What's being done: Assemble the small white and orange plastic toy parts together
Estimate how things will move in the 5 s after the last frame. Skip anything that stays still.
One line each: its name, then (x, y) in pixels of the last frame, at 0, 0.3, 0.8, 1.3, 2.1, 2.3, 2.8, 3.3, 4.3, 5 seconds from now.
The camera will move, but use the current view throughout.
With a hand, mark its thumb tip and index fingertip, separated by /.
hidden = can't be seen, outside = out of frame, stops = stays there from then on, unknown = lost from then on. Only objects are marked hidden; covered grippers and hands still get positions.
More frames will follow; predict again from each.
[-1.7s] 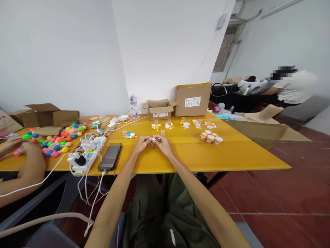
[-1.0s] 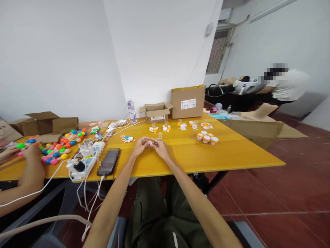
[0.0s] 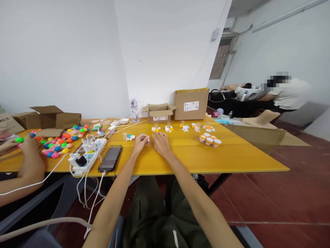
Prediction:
left hand: (150, 137)/(147, 139) (151, 137)/(149, 138) (151, 140)/(148, 137) (150, 141)/(148, 138) (151, 139)/(148, 138) (150, 139)/(148, 138) (152, 141)/(149, 139) (154, 145)/(151, 140) stops

